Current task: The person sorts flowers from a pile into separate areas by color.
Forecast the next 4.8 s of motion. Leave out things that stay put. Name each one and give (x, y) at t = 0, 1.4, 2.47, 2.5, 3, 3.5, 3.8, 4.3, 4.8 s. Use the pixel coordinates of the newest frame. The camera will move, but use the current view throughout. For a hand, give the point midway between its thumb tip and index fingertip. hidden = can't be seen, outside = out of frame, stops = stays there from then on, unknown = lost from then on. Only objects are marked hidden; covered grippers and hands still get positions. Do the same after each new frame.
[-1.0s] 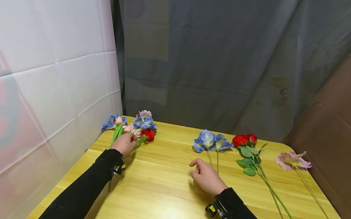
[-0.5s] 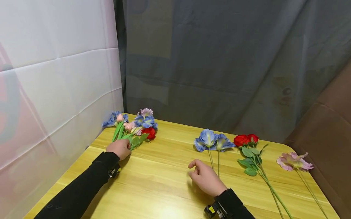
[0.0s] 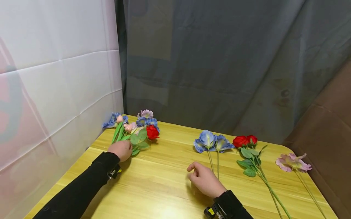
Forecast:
red rose: (139, 141) (180, 150) (206, 147) (208, 147) (250, 148) (254, 152) stops
left hand: (133, 150) (183, 155) (190, 158) (190, 158) (189, 161) (184, 160) (182, 159) (173, 158) (152, 151)
right hand: (191, 173) (180, 165) (211, 162) (213, 162) (257, 159) (261, 164) (258, 160) (228, 162) (211, 166)

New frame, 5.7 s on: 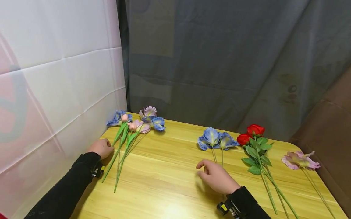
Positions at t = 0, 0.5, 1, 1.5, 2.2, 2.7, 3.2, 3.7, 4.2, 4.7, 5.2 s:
pink tulip: (118, 136) (115, 136) (116, 130) (141, 126) (189, 144) (202, 148) (217, 146) (307, 150) (320, 172) (319, 173) (317, 174)
left hand: (114, 150) (111, 151) (118, 143) (143, 140) (188, 159) (202, 167) (195, 163) (167, 149) (159, 146) (152, 144) (138, 142)
right hand: (200, 171) (196, 173) (195, 174) (197, 163) (193, 156) (198, 159) (219, 160) (315, 164) (334, 188) unknown

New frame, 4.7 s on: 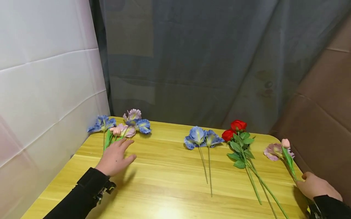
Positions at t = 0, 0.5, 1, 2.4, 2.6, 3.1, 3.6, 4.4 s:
pink tulip: (107, 143) (107, 143) (106, 146) (156, 142) (172, 150) (182, 153) (178, 152) (167, 150)
left hand: (137, 148) (123, 147) (110, 152) (155, 153) (169, 160) (183, 165) (182, 165) (171, 160)

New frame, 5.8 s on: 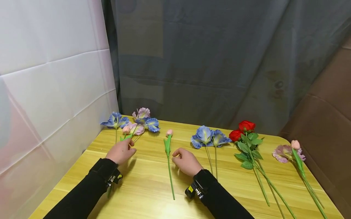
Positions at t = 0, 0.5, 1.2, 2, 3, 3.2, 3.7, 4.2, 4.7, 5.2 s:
pink tulip: (124, 139) (124, 139) (124, 139) (124, 139) (124, 139) (124, 139) (124, 139) (124, 139) (124, 139) (119, 146)
blue iris: (116, 122) (116, 122) (117, 118) (178, 116) (211, 125) (211, 130) stops
left hand: (138, 149) (121, 151) (121, 146) (175, 156) (185, 160) (181, 159) (165, 153) (145, 151) (126, 152) (121, 154)
right hand: (177, 157) (175, 161) (176, 162) (176, 155) (214, 155) (216, 160) (217, 155) (203, 157) (196, 161) (193, 163)

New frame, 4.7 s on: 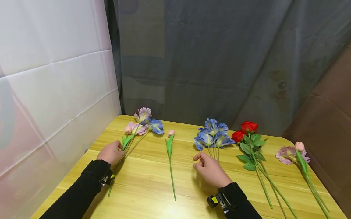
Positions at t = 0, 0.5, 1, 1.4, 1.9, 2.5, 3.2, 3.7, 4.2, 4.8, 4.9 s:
pink tulip: (124, 146) (120, 146) (133, 142) (159, 148) (171, 148) (174, 152) (172, 151) stops
left hand: (127, 152) (123, 154) (137, 151) (163, 157) (177, 159) (175, 157) (163, 152) (144, 145) (137, 149) (144, 150) (147, 150)
right hand: (197, 162) (194, 164) (188, 165) (175, 162) (178, 158) (183, 161) (179, 157) (177, 159) stops

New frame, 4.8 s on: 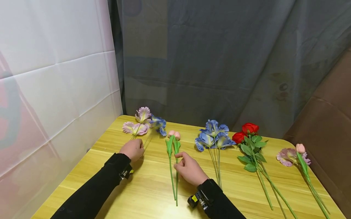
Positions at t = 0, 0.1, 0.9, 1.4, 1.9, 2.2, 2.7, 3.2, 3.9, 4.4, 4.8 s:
blue iris: (158, 125) (160, 125) (180, 121) (192, 121) (204, 123) (214, 118) (219, 130) (222, 129) stops
left hand: (145, 150) (148, 150) (172, 155) (188, 158) (200, 160) (199, 161) (192, 161) (190, 158) (176, 154) (141, 143) (132, 149)
right hand: (179, 160) (179, 160) (181, 155) (188, 151) (200, 153) (215, 146) (221, 155) (221, 149) (198, 158) (190, 164) (186, 166)

